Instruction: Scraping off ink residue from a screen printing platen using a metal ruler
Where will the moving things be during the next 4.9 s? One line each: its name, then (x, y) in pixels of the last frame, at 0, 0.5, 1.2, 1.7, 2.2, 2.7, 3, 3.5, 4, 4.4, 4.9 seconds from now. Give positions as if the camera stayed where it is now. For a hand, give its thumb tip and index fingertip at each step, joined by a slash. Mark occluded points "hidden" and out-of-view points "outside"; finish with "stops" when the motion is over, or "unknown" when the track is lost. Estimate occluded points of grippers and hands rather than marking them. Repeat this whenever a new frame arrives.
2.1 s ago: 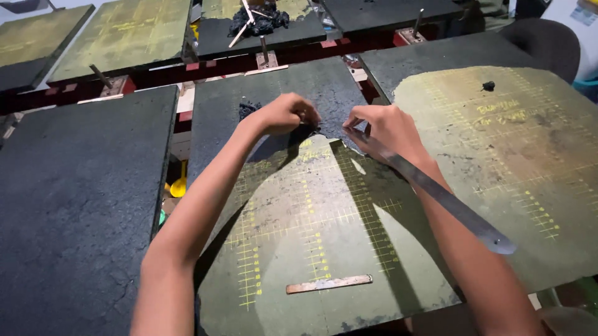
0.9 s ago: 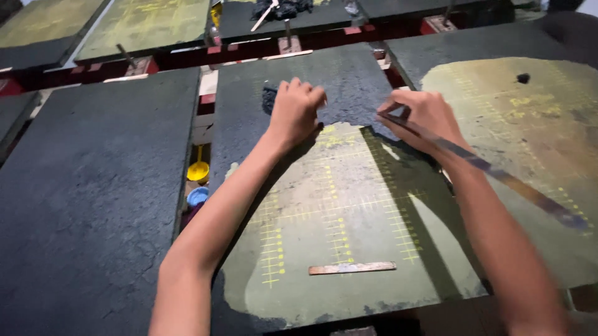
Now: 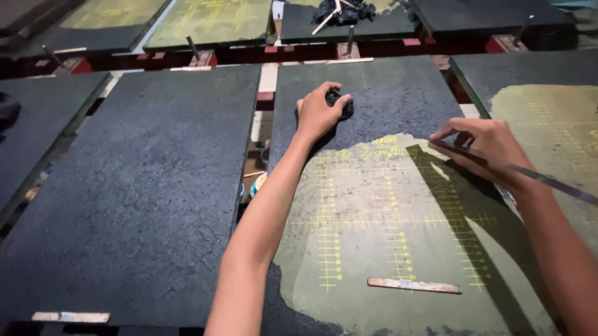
long steel ruler: (519, 171) (536, 173) (561, 180) (551, 177) (489, 214) (529, 222) (528, 217) (530, 213) (535, 209) (533, 209) (530, 206)
left hand: (349, 95)/(342, 87) (352, 90)/(342, 88) (358, 100)/(346, 100) (361, 110)/(370, 72) (378, 139)/(374, 136) (371, 140)/(361, 140) (371, 113)/(357, 115) (363, 135)/(358, 138) (363, 129)/(357, 123) (350, 95)/(343, 90) (347, 97)/(333, 88)
right hand: (434, 149)/(434, 143) (439, 144)/(442, 138) (448, 141)/(451, 133) (445, 140)/(447, 133) (435, 141)/(438, 137) (447, 135)/(449, 131) (448, 133)/(448, 128) (447, 135)/(448, 128) (453, 134)/(449, 127) stops

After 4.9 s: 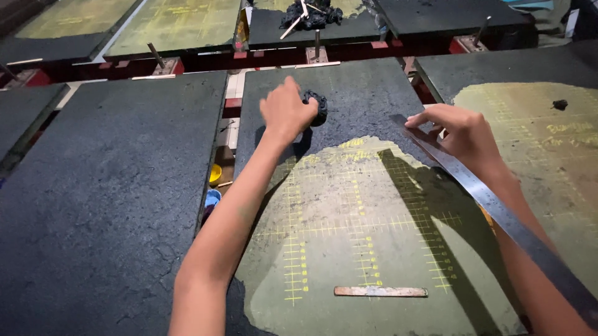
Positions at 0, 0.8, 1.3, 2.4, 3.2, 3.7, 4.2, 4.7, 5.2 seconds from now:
long steel ruler: (488, 203) (488, 205) (472, 166) (413, 200) (425, 220) (415, 219) (423, 217) (423, 205) (419, 215)
left hand: (311, 101)/(297, 92) (301, 113)/(301, 102) (302, 107)/(302, 106) (302, 132)/(304, 129) (303, 135)/(305, 133) stops
right hand: (415, 134)/(410, 127) (409, 138)/(405, 131) (395, 132)/(387, 127) (355, 132)/(358, 134) (361, 141)/(360, 151) (359, 140)/(356, 150) (351, 146)/(351, 151) (353, 135)/(345, 142) (349, 145)/(351, 152)

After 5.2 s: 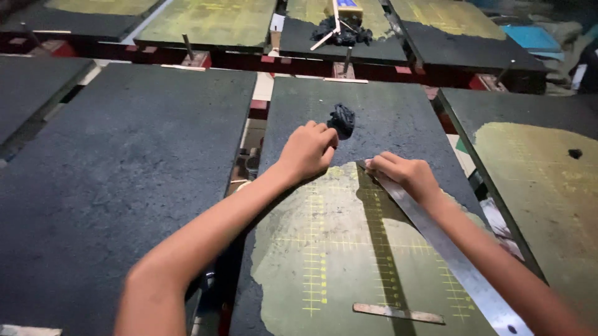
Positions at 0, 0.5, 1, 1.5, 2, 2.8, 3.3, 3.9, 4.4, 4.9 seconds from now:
long steel ruler: (439, 241) (438, 234) (435, 241) (417, 241) (436, 233) (432, 242) (439, 238) (428, 244) (449, 236) (412, 245)
left hand: (331, 148)/(330, 147) (332, 149)/(331, 147) (331, 149)/(332, 147) (329, 144)/(331, 144) (321, 141)/(325, 135) (321, 143)/(319, 133) (319, 143)/(319, 133) (320, 142)/(319, 135) (321, 143)/(319, 134) (301, 123)/(302, 120)
right hand: (376, 163)/(377, 170) (381, 161)/(378, 169) (376, 163)/(378, 168) (372, 166)/(373, 166) (371, 164)/(371, 166) (368, 169)/(363, 169) (368, 175)/(360, 168) (361, 171)/(362, 174) (370, 174)/(358, 170) (352, 170)/(342, 170)

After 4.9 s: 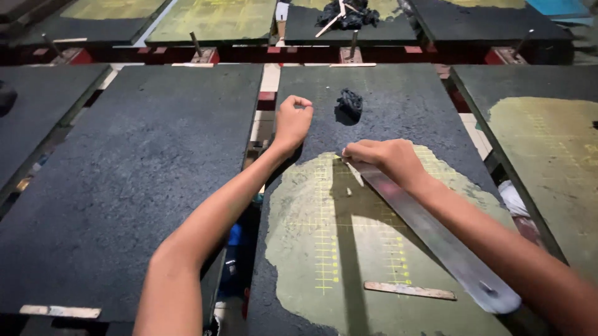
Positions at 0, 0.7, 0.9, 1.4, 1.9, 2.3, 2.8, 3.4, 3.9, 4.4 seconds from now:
long steel ruler: (422, 224) (398, 242) (389, 239) (408, 235) (399, 234) (406, 228) (407, 225) (402, 228) (415, 219) (398, 227)
left hand: (308, 111)/(309, 108) (309, 112)/(310, 112) (309, 111)/(310, 111) (312, 114)/(313, 113) (313, 116)/(315, 116) (315, 119)/(316, 117) (316, 119)/(317, 116) (313, 117)/(314, 116) (315, 119)/(315, 116) (316, 121)/(319, 118)
right hand: (360, 154)/(350, 154) (358, 159)/(354, 160) (356, 159)/(353, 159) (355, 154)/(357, 158) (357, 154)/(355, 157) (357, 157)/(358, 158) (352, 154)/(354, 158) (356, 148)/(357, 156) (357, 140)/(359, 149) (354, 149)/(357, 154)

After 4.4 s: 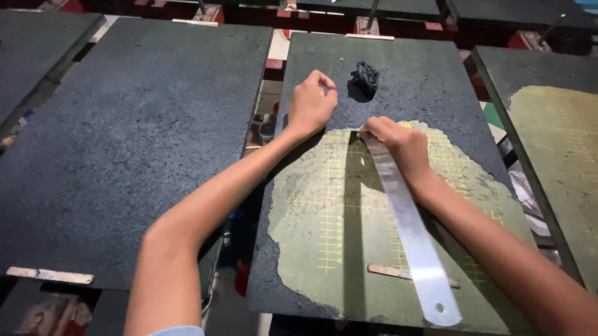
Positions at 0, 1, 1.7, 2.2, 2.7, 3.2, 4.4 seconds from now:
long steel ruler: (405, 213) (415, 208) (419, 198) (439, 204) (448, 197) (444, 193) (452, 162)
left hand: (329, 94)/(332, 91) (331, 95)/(333, 91) (331, 96)/(334, 91) (330, 96)/(334, 93) (333, 97)/(334, 93) (334, 101)/(336, 95) (357, 125)/(354, 121)
right hand: (367, 128)/(369, 133) (370, 128)/(375, 132) (375, 126)/(382, 136) (371, 124)/(387, 140) (385, 128)/(374, 127) (381, 128)/(383, 135) (386, 133)/(382, 126)

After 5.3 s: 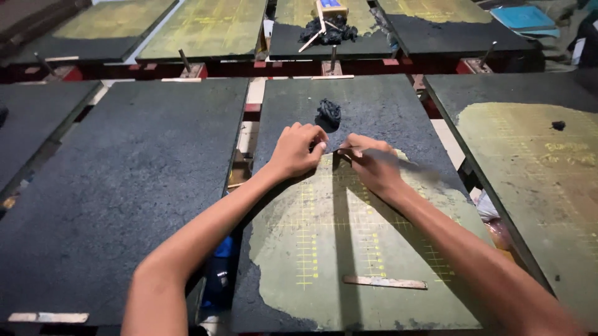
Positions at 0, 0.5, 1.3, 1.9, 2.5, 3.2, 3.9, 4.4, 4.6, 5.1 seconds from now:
long steel ruler: (391, 161) (464, 128) (435, 174) (431, 209) (434, 202) (456, 164) (421, 122) (389, 118) (408, 105) (342, 157)
left hand: (324, 147)/(323, 143) (329, 157)/(329, 133) (327, 136)/(325, 139) (329, 135)/(324, 141) (328, 143)/(325, 142) (328, 149)/(326, 142) stops
right hand: (350, 149)/(344, 152) (364, 129)/(366, 133) (384, 158)/(379, 154) (377, 145)/(374, 146) (379, 147)/(373, 146) (393, 144)/(386, 141) (398, 133)/(403, 136) (388, 145)/(399, 146) (389, 137)/(406, 146) (389, 150)/(385, 145)

